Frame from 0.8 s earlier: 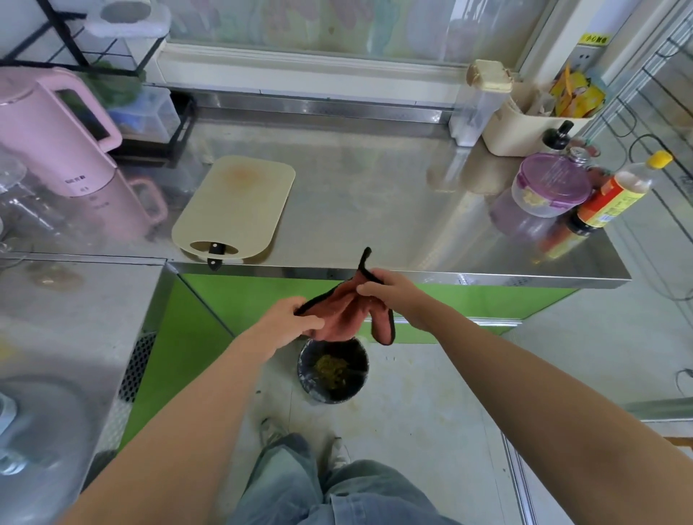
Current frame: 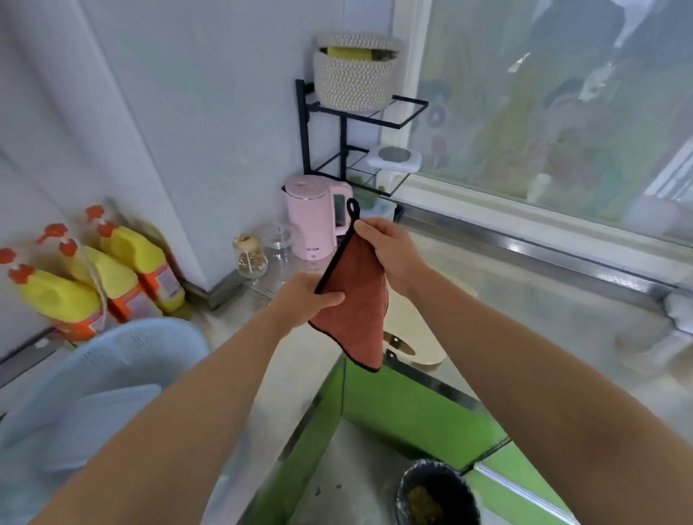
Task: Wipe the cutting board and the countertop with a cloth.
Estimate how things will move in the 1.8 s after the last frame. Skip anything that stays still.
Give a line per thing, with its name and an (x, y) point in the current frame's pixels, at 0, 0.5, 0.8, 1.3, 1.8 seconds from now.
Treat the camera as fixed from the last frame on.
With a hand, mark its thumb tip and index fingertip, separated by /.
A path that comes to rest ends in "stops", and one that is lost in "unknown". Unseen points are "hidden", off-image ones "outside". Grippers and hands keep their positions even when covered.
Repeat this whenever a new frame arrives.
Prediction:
rust-red cloth with black trim: (354, 298) (266, 144) (245, 63) outside outside
left hand: (344, 298)/(341, 294) (244, 136)/(237, 149) (214, 32)/(213, 46) outside outside
right hand: (352, 225)/(351, 230) (259, 49)/(257, 51) outside outside outside

